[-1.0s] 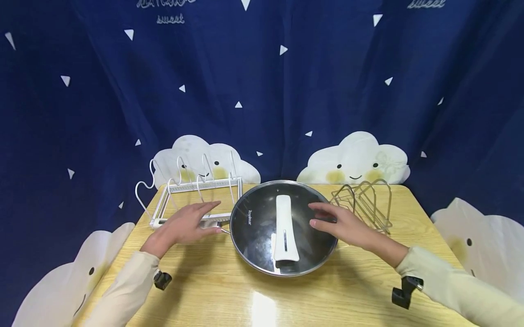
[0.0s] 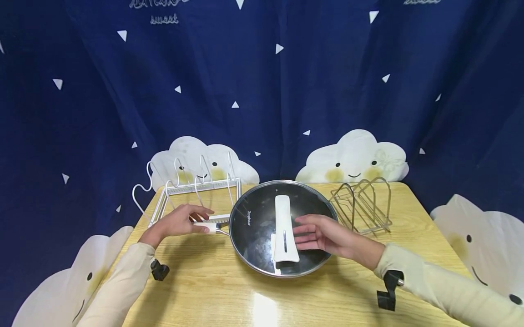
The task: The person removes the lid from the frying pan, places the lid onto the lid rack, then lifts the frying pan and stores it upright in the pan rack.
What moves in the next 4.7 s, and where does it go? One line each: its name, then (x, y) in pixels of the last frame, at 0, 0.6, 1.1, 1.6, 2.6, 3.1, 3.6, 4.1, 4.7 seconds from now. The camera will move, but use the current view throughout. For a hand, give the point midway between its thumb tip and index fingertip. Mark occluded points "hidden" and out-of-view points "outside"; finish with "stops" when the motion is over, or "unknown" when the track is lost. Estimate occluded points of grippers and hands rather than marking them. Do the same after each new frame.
glass lid with white handle: (283, 228) (283, 228) (283, 229) (284, 229) (284, 229) (284, 228) (286, 225) (298, 213) (319, 200)
left hand: (214, 222) (213, 229) (213, 229) (212, 230) (213, 230) (213, 229) (213, 230) (217, 214) (239, 206)
right hand: (299, 223) (289, 231) (280, 233) (277, 234) (281, 233) (282, 230) (285, 229) (299, 218) (318, 211)

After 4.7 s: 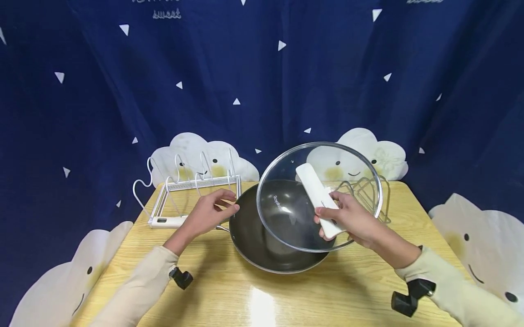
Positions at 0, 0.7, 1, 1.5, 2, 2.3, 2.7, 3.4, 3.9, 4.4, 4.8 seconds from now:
glass lid with white handle: (319, 197) (351, 181) (363, 172) (386, 160) (416, 146) (426, 145) (434, 142) (424, 148) (410, 157) (393, 165) (387, 168)
left hand: (240, 203) (270, 198) (282, 192) (300, 184) (318, 182) (333, 184) (343, 181) (350, 183) stops
right hand: (318, 208) (346, 196) (356, 189) (374, 183) (398, 172) (408, 171) (412, 171) (404, 177) (393, 187) (382, 193) (378, 196)

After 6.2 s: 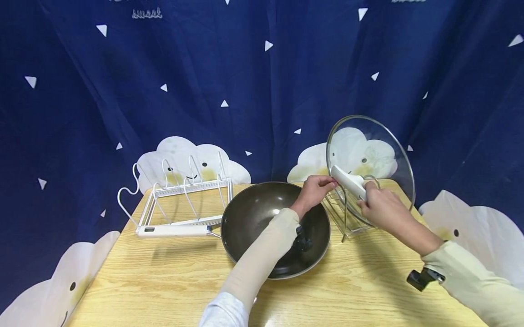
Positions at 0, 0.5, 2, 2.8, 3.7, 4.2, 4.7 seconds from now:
glass lid with white handle: (370, 173) (371, 174) (360, 179) stops
left hand: (339, 184) (339, 183) (335, 186) (335, 186) (303, 190) (268, 201) (236, 216)
right hand: (364, 198) (365, 198) (355, 206) (351, 208) (333, 192) (319, 200) (315, 213)

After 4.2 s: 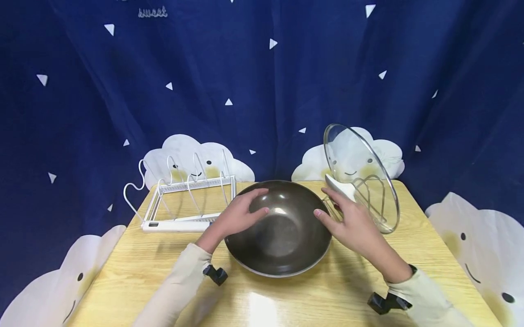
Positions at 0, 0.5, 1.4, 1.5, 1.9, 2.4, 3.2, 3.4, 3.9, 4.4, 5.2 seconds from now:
dark frying pan with white handle: (278, 229) (278, 229) (278, 229) (278, 229) (278, 229) (278, 228) (281, 224) (281, 222) (282, 215) (281, 212) (280, 209)
left hand: (270, 199) (238, 214) (206, 220) (202, 220) (187, 223) (183, 224) (187, 230) (188, 232) (192, 239) (196, 245) (199, 250)
right hand: (321, 200) (317, 213) (325, 226) (327, 226) (328, 230) (328, 235) (332, 222) (333, 219) (334, 209) (333, 202) (330, 194)

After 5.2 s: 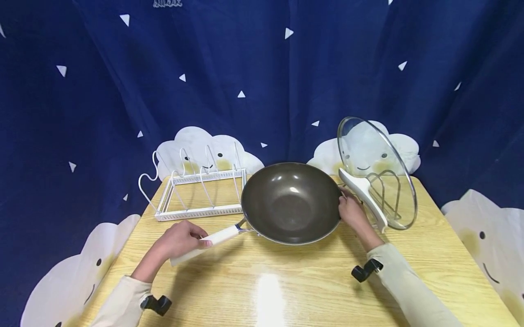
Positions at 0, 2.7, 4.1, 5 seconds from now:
dark frying pan with white handle: (292, 203) (287, 197) stops
left hand: (212, 242) (228, 256) (247, 266) (263, 269)

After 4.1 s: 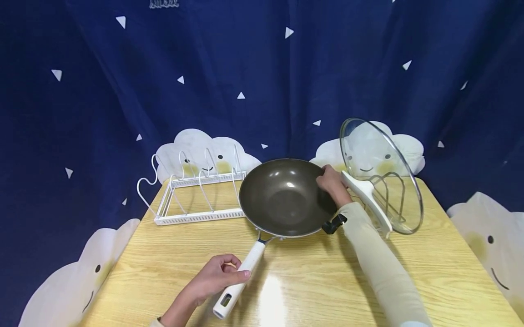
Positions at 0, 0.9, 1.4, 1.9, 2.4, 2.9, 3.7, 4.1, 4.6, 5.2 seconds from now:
left hand: (248, 272) (264, 275) (266, 278) (281, 286) (294, 287) (308, 285) (312, 301) (311, 297) (310, 300) (308, 303)
right hand: (325, 173) (317, 174) (304, 197) (305, 224) (313, 250) (302, 251) (281, 249) (282, 248) (280, 252) (280, 253)

